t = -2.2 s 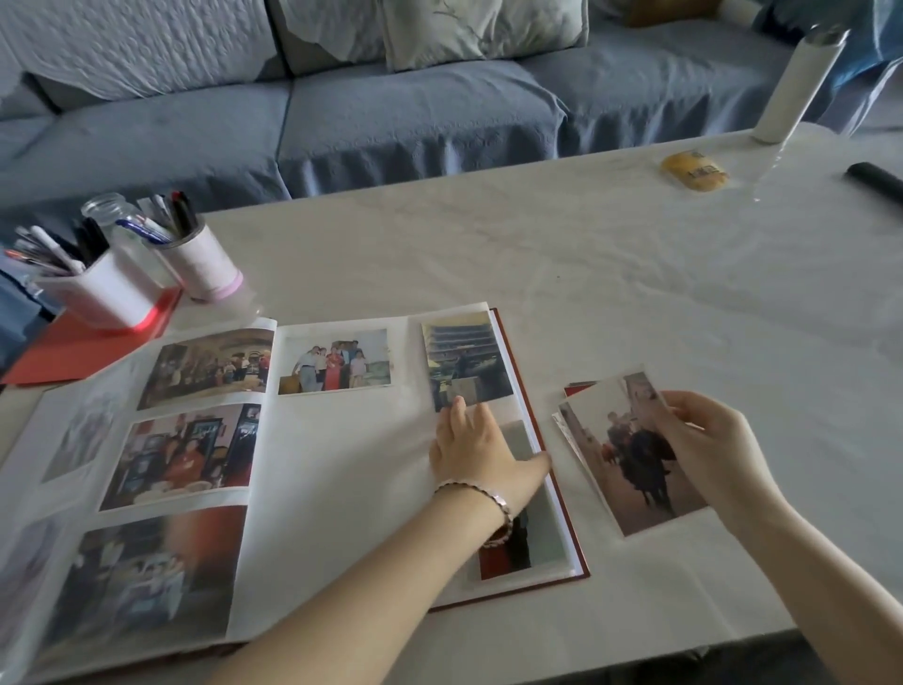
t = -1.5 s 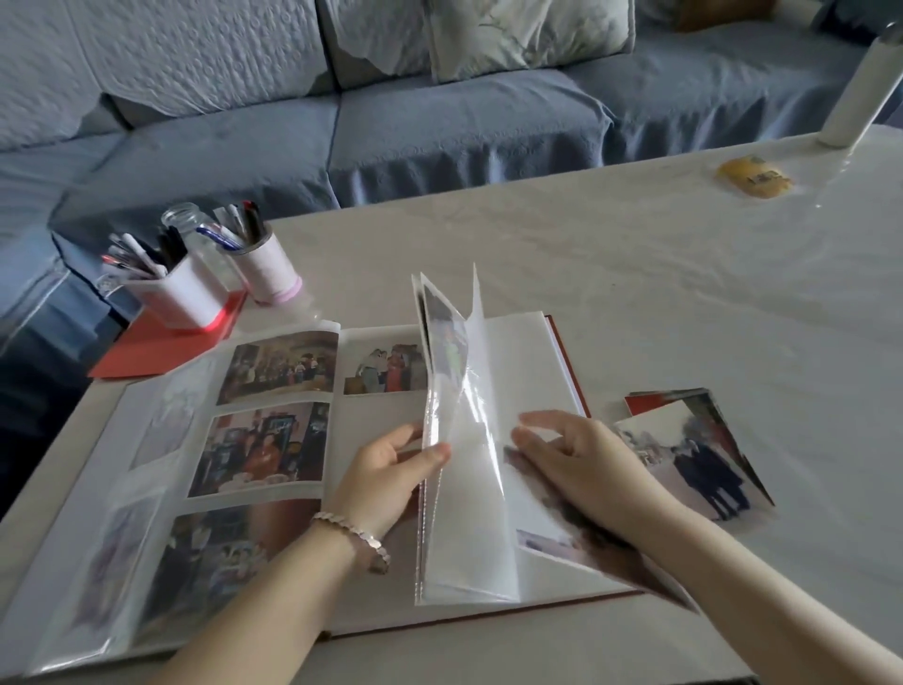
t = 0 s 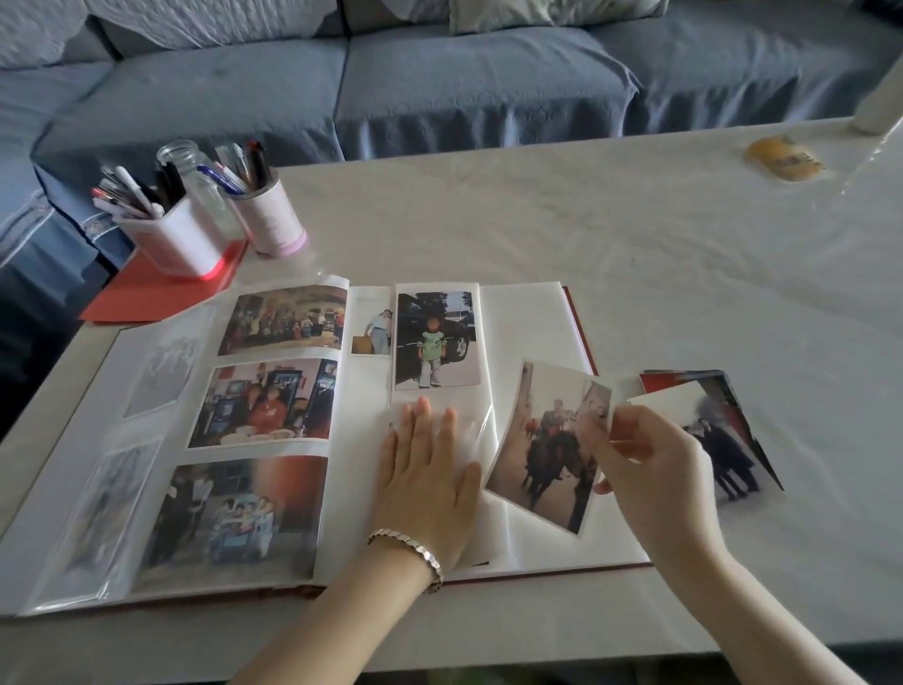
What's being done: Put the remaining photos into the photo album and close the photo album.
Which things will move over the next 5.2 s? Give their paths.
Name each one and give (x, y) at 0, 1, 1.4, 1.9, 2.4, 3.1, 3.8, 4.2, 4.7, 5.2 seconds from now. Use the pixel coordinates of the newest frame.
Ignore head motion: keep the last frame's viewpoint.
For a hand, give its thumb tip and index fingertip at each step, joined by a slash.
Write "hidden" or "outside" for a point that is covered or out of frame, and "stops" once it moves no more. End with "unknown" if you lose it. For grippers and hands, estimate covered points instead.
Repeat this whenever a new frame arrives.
photo of horse rider: (550, 446) (560, 447) (546, 459) (554, 446) (545, 472) (525, 495) (451, 482) (444, 483) stops
left hand: (474, 457)/(446, 389) (478, 467)/(447, 394) (473, 466)/(447, 394) (460, 462)/(448, 393) (464, 462)/(448, 393) (459, 467)/(441, 404) (451, 484)/(431, 414) (414, 481)/(419, 420) (379, 465)/(414, 424) (389, 474)/(416, 431)
right hand: (581, 418)/(585, 433) (591, 431)/(589, 445) (578, 432)/(578, 442) (585, 423)/(590, 441) (570, 440)/(574, 445) (545, 469)/(549, 485) (497, 459)/(486, 456) (470, 458)/(478, 451) (463, 458)/(479, 455) (463, 450)/(471, 466)

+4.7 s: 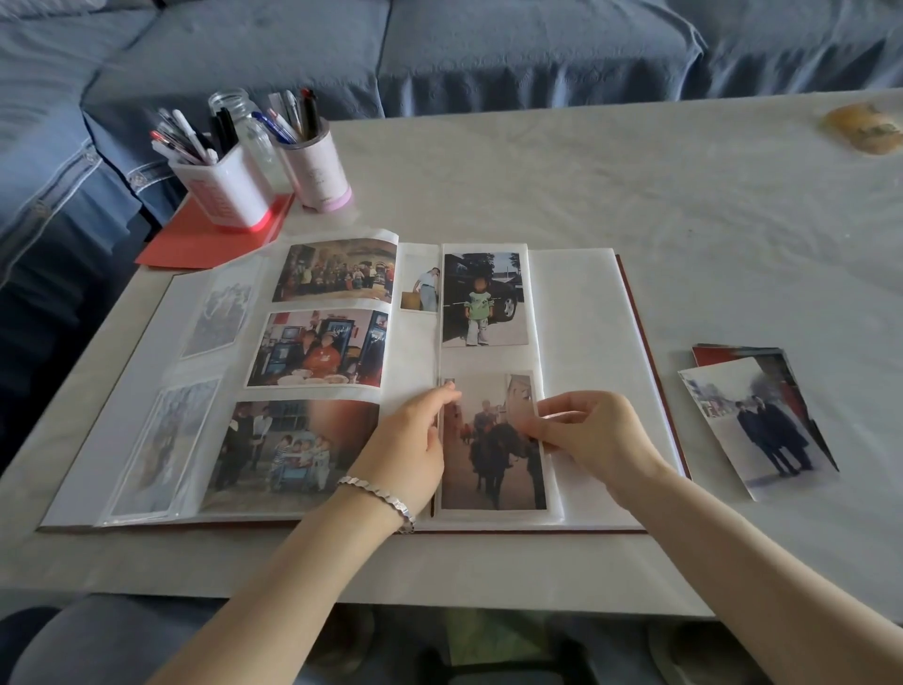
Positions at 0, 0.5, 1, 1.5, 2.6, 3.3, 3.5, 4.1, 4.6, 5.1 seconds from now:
photo of horse rider: (492, 442) (490, 440) (492, 438) (496, 442) (485, 442) (466, 457) stops
photo of people in dark coats: (758, 425) (758, 425) (758, 425) (758, 425) (758, 425) (742, 381) (789, 350) (509, 317) (568, 269) (606, 266)
left hand: (428, 417)/(462, 381) (437, 427)/(464, 388) (436, 433)/(419, 392) (437, 440)/(434, 410) (437, 439)/(429, 397) (551, 368)/(548, 353) (549, 348)/(538, 361) (477, 280)/(472, 295) (535, 213)/(534, 247) (518, 325)/(534, 331)
right hand: (512, 416)/(527, 415) (513, 408)/(518, 425) (529, 427)/(519, 411) (527, 435)/(532, 421) (531, 435)/(533, 440) (764, 407)/(759, 430) (754, 362)/(731, 345) (569, 324)/(573, 293) (579, 294)/(570, 290) (622, 286)/(611, 282)

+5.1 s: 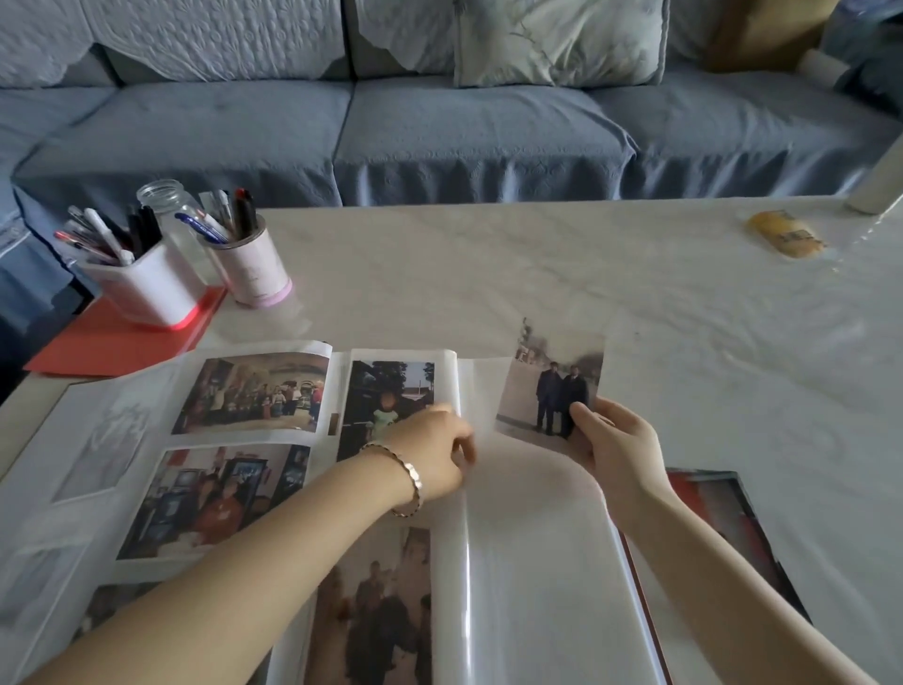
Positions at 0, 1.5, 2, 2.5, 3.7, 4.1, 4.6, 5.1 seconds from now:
photo of people in dark coats: (552, 384) (461, 407) (487, 411) (511, 421) (530, 419) stops
left hand: (460, 449)/(479, 454) (435, 394)/(434, 412) (447, 400)/(438, 400) (477, 422)/(465, 409) (493, 424)/(480, 414) (490, 428)/(486, 427) (493, 423)/(485, 423) (485, 409)/(474, 407)
right hand: (569, 407)/(556, 404) (506, 415)/(540, 363) (552, 420)/(553, 387) (569, 433)/(566, 398) (570, 434)/(566, 399) (570, 436)/(566, 399) (570, 437)/(564, 401) (577, 436)/(565, 401)

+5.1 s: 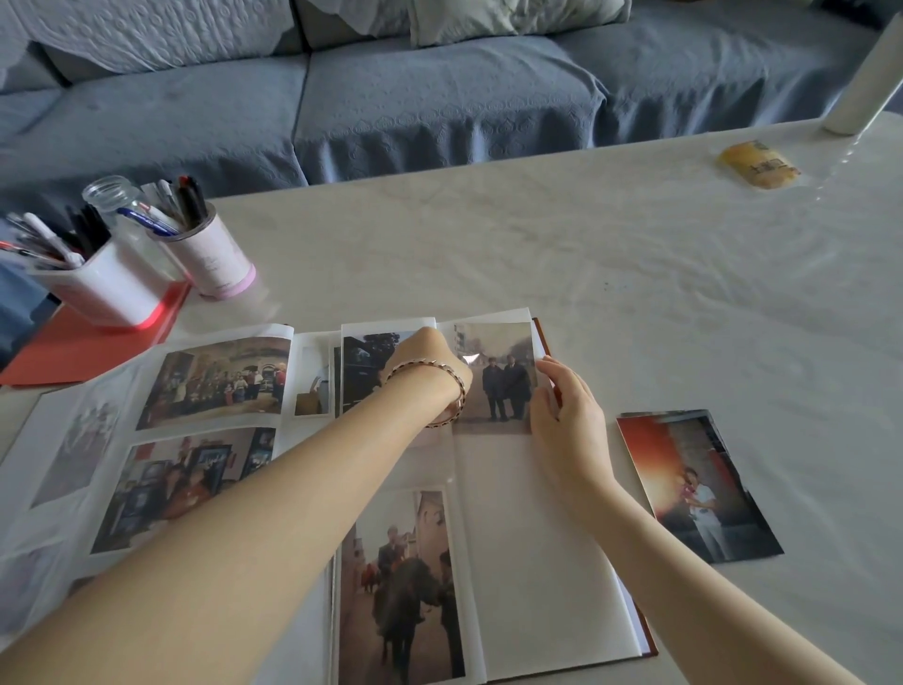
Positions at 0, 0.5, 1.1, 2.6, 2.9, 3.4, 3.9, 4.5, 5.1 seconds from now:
red-orange photo of adult with child: (697, 484) (697, 484) (697, 484) (495, 524) (511, 554) (389, 520) (407, 543) (403, 555) (400, 561)
left hand: (453, 374)/(443, 374) (459, 378)/(456, 382) (473, 384)/(453, 366) (480, 476)/(486, 525) (491, 502)/(453, 554) (385, 472)/(351, 507) (399, 487)/(356, 517) (399, 501)/(361, 521) (399, 503)/(362, 531)
right hand: (545, 391)/(533, 358) (555, 383)/(538, 357) (562, 386)/(544, 357) (484, 562)/(461, 512) (562, 542)/(539, 502) (473, 605)/(533, 471) (506, 570)/(509, 494) (507, 595)/(498, 562) (505, 579)/(476, 522)

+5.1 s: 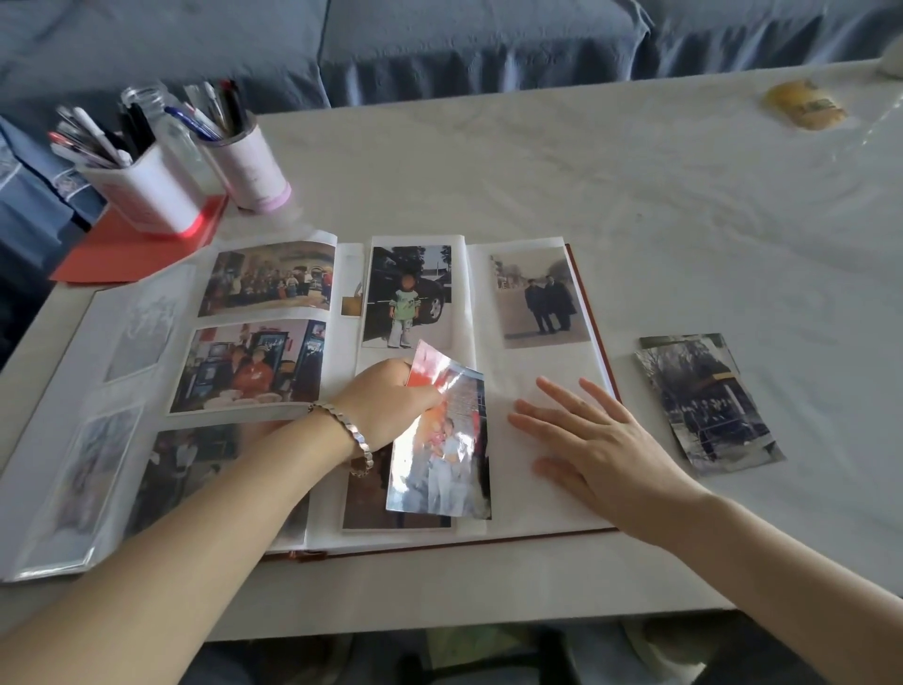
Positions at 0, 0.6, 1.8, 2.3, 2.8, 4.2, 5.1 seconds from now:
red-orange photo of adult with child: (442, 435) (447, 437) (470, 446) (448, 446) (478, 440) (522, 442) (562, 442)
left hand: (440, 389)/(411, 404) (446, 389)/(416, 406) (466, 399)/(441, 398) (450, 390)/(425, 390) (452, 360)/(479, 391) (495, 411)/(476, 417) (514, 435)/(517, 437)
right hand: (534, 455)/(508, 411) (532, 434)/(531, 423) (540, 478)/(509, 444) (545, 461)/(516, 438) (540, 448)/(512, 430) (598, 427)/(595, 374) (600, 427)/(593, 386)

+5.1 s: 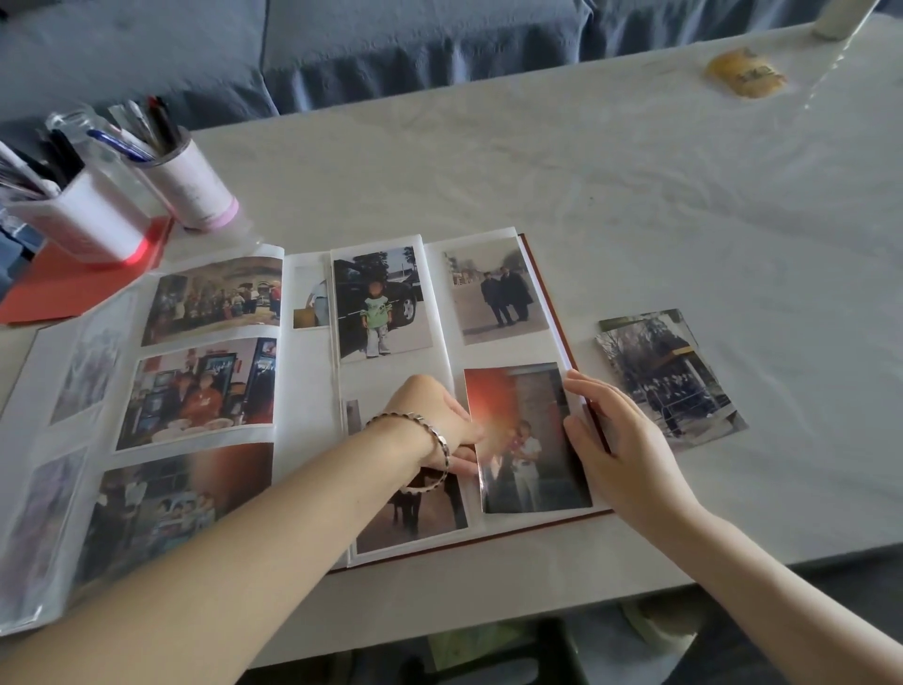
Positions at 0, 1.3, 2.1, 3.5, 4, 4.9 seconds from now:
photo of people in dark coats: (495, 292) (495, 292) (495, 292) (448, 253) hidden hidden
red-orange photo of adult with child: (526, 438) (534, 430) (539, 440) (480, 429) hidden hidden
dark group photo with trees: (672, 379) (672, 379) (672, 379) (672, 379) (672, 379) (694, 282)
left hand: (478, 436)/(481, 437) (504, 430)/(493, 423) (499, 410)/(480, 401) (370, 377)/(357, 355) (400, 382)/(408, 336) (461, 312)/(421, 266)
right hand: (565, 418)/(555, 377) (576, 407)/(569, 364) (575, 396)/(568, 359) (504, 388)/(469, 368) (467, 441)/(444, 427) (704, 285)/(708, 280)

